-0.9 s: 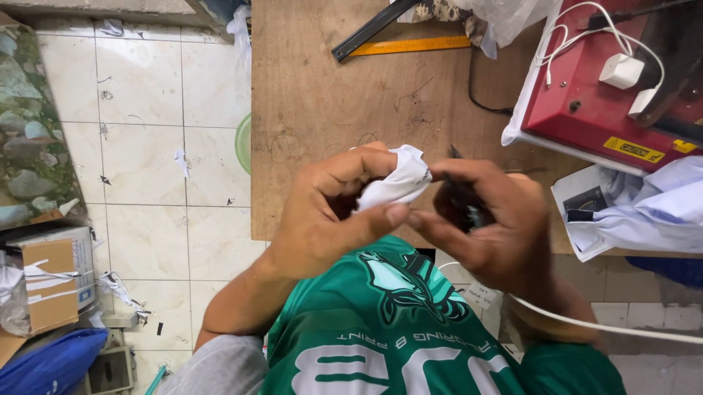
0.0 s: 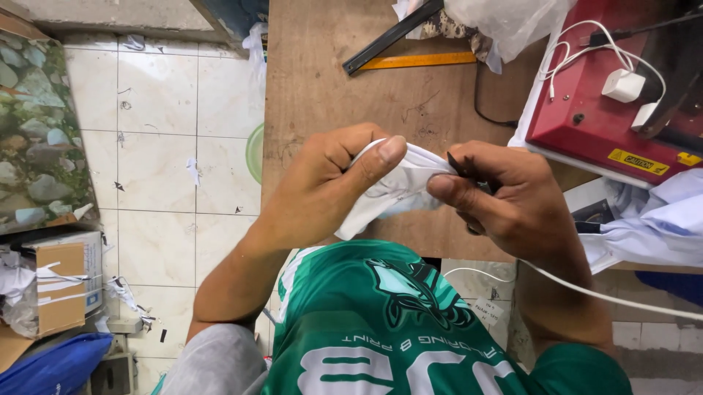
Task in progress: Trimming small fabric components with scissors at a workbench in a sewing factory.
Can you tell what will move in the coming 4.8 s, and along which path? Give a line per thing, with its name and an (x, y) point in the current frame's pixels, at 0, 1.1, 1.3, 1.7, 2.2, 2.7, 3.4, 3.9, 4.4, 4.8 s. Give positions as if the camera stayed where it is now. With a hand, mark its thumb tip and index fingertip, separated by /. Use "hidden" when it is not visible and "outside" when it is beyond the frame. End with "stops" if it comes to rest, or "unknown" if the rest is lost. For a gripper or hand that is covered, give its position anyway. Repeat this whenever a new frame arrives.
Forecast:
small white fabric piece: (395, 187) (392, 177) (390, 182) (395, 186) (408, 177) (413, 177) (411, 172) (405, 177) (421, 177) (421, 171)
black thread snips with teal grip: (470, 181) (448, 264) (457, 243) (517, 197) (500, 201) (494, 194) (499, 190) (485, 238) (475, 234) (474, 231)
left hand: (397, 148)/(402, 179) (366, 181)/(380, 160) (369, 183)/(392, 168) (371, 175)/(347, 161) (396, 182)/(406, 186) (394, 179)/(407, 196) (399, 190)/(411, 202) (407, 182)/(420, 197) (422, 190)/(430, 205) (425, 200)/(436, 198)
right hand: (433, 185)/(443, 196) (396, 228)/(405, 221) (405, 245)/(401, 222) (438, 191)/(454, 188) (440, 189)/(450, 187) (443, 185)/(445, 189) (439, 182)/(450, 184) (474, 212)/(432, 215) (455, 228)/(417, 226) (452, 222)/(445, 273)

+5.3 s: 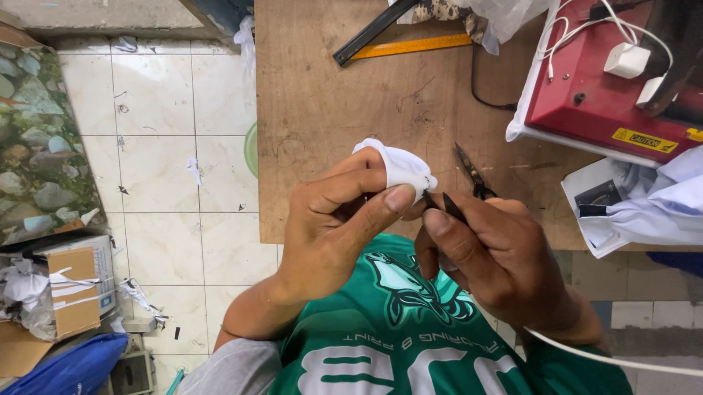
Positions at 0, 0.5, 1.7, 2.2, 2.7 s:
small white fabric piece: (403, 169) (407, 169) (399, 175) (395, 169) (397, 151)
black thread snips with teal grip: (456, 226) (460, 225) (468, 227) (453, 225) (449, 206)
left hand: (406, 195)/(422, 191) (407, 197)/(422, 193) (400, 191)/(411, 198) (404, 186)/(400, 202) (404, 161)/(415, 160)
right hand: (432, 220)/(429, 274) (436, 219)/(433, 274) (446, 218)/(414, 221) (436, 216)/(431, 275) (431, 188)/(429, 244)

